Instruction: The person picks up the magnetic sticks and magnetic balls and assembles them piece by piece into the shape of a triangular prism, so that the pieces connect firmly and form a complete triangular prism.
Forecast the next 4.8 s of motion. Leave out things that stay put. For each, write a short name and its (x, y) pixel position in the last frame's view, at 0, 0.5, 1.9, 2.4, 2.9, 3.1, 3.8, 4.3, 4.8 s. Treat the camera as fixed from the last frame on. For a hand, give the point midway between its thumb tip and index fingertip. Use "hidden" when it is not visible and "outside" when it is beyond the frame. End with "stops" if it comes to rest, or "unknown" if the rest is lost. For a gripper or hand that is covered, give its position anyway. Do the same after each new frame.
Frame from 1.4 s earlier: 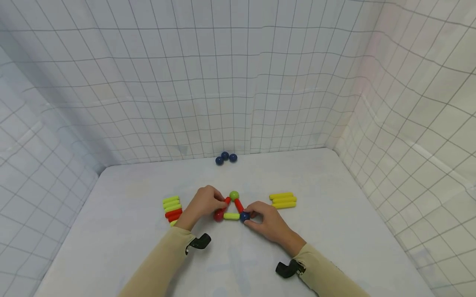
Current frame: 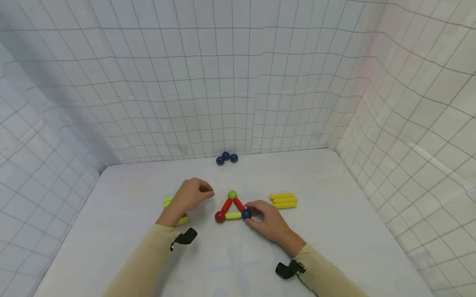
lime green magnetic stick: (167, 200) (167, 200) (173, 196) (182, 183) (204, 178) (212, 179) (230, 185) (232, 188) (232, 188)
left hand: (206, 193) (173, 183) (166, 196) (176, 184) (196, 178) (204, 179) (223, 185) stops

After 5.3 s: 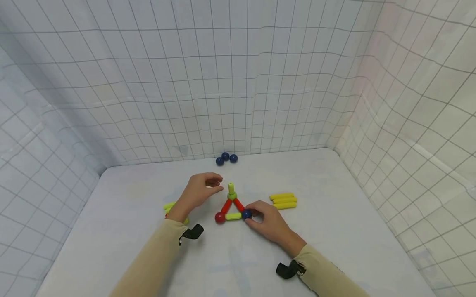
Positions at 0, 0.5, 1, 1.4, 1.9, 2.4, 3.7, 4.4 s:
lime green magnetic stick: (169, 205) (169, 205) (169, 205) (169, 205) (174, 204) (173, 202) (208, 194) (228, 198)
left hand: (215, 184) (192, 182) (170, 187) (166, 197) (164, 203) (165, 202) (200, 195) (221, 198)

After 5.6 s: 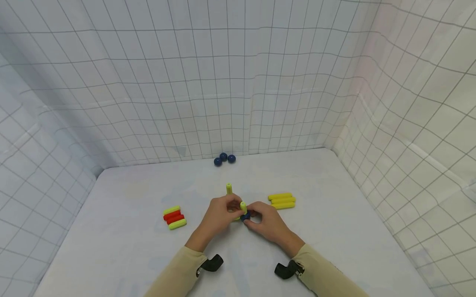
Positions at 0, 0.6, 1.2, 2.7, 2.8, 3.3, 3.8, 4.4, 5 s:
left hand: (237, 208) (238, 208) (234, 205) (174, 192) (171, 193) (166, 201) (165, 207) (164, 206) (168, 204)

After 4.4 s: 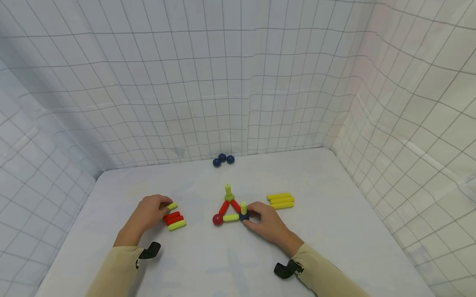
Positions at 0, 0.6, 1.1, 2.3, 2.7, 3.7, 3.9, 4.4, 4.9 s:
lime green magnetic stick: (171, 206) (172, 204) (181, 196) (212, 206) (215, 210) stops
left hand: (163, 207) (167, 205) (175, 198) (205, 207) (209, 210) (211, 219) stops
right hand: (236, 217) (236, 216) (236, 216) (236, 217) (236, 217) (236, 216) (237, 216) (242, 202) (242, 166)

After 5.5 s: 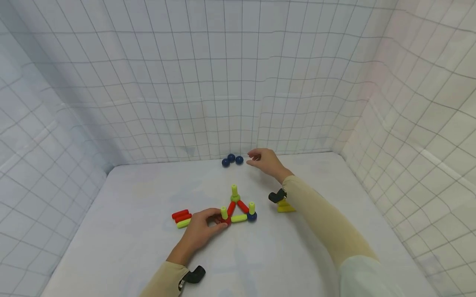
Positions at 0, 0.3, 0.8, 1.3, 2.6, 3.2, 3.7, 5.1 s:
dark blue magnetic ball: (239, 160) (239, 160) (239, 160) (239, 160) (235, 170) (225, 194) (224, 202) (223, 206)
right hand: (240, 158) (236, 158) (233, 159) (231, 160) (228, 170) (218, 195) (217, 203) (216, 207)

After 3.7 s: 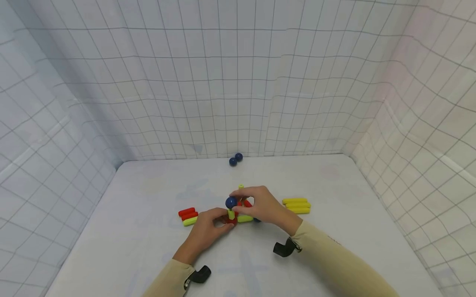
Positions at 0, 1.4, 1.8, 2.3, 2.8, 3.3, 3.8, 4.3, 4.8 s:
right hand: (224, 203) (223, 207) (228, 191) (237, 167) (232, 162) (229, 159) (226, 161) (225, 164) (224, 166)

